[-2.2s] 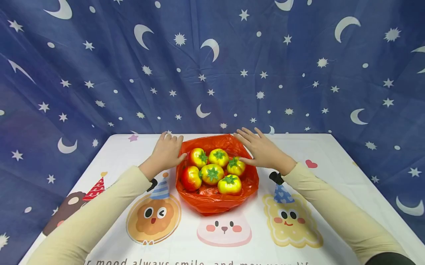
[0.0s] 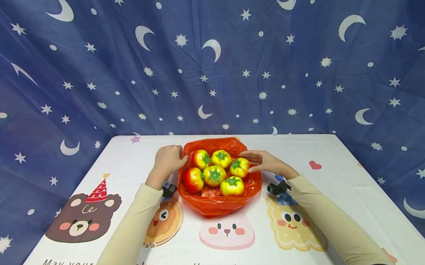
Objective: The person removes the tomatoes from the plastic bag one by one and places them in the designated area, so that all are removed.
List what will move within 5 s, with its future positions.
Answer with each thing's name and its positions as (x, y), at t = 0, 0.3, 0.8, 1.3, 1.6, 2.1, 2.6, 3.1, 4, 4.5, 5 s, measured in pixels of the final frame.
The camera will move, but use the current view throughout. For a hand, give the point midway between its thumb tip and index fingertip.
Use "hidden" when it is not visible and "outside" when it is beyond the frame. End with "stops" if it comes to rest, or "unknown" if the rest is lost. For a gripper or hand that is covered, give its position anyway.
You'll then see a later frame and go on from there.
yellow-red tomato: (240, 168) (240, 168) (240, 168) (240, 168) (240, 168) (243, 169) (244, 169) (244, 168) (248, 159) (251, 154) (260, 148)
left hand: (182, 157) (181, 155) (179, 150) stops
right hand: (243, 162) (243, 163) (242, 164) (241, 166) (243, 166) (244, 165) (244, 166) (245, 165) (251, 157) (256, 151) (266, 146)

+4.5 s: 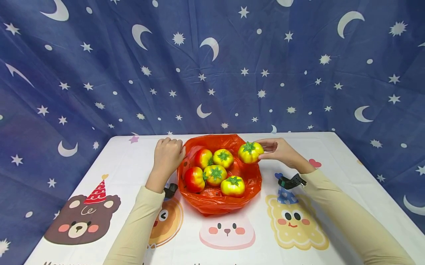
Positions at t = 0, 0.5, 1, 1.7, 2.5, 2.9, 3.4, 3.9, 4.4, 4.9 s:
yellow-red tomato: (250, 153) (259, 147) (272, 141) (282, 138) (285, 140) (285, 146) (286, 149) (286, 151) (289, 151) (290, 151)
right hand: (255, 150) (265, 145) (277, 139) (288, 137) (290, 139) (290, 144) (290, 147) (291, 150) (293, 150) (295, 149)

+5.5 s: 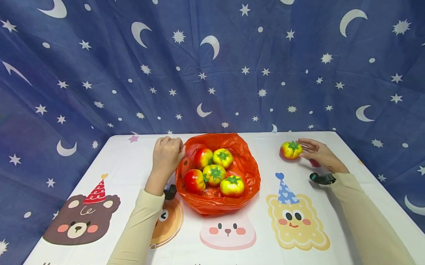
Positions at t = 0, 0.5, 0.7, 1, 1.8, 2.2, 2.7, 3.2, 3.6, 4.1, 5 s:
right hand: (298, 146) (301, 137) (299, 134) (291, 132) (254, 147) (240, 161) (235, 172) (235, 174) (234, 176) stops

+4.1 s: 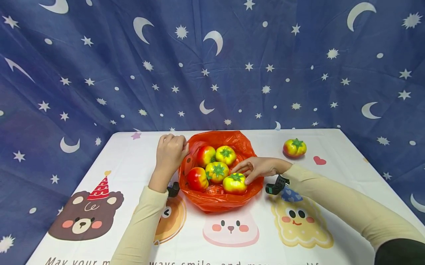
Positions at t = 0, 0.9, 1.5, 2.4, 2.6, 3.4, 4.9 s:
yellow-red tomato: (235, 183) (235, 181) (241, 171) (250, 151) (254, 146) (270, 127) (291, 116)
right hand: (236, 178) (237, 176) (243, 166) (253, 147) (257, 142) (273, 124) (297, 114)

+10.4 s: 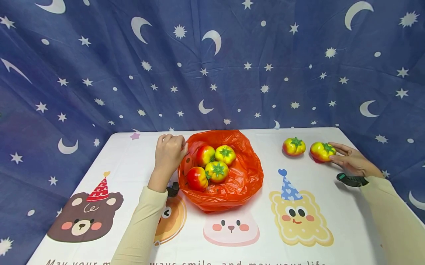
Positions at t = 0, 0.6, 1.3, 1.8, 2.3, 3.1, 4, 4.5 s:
right hand: (330, 152) (330, 152) (330, 151) (331, 151) (332, 150) (346, 138) (327, 123) (304, 121)

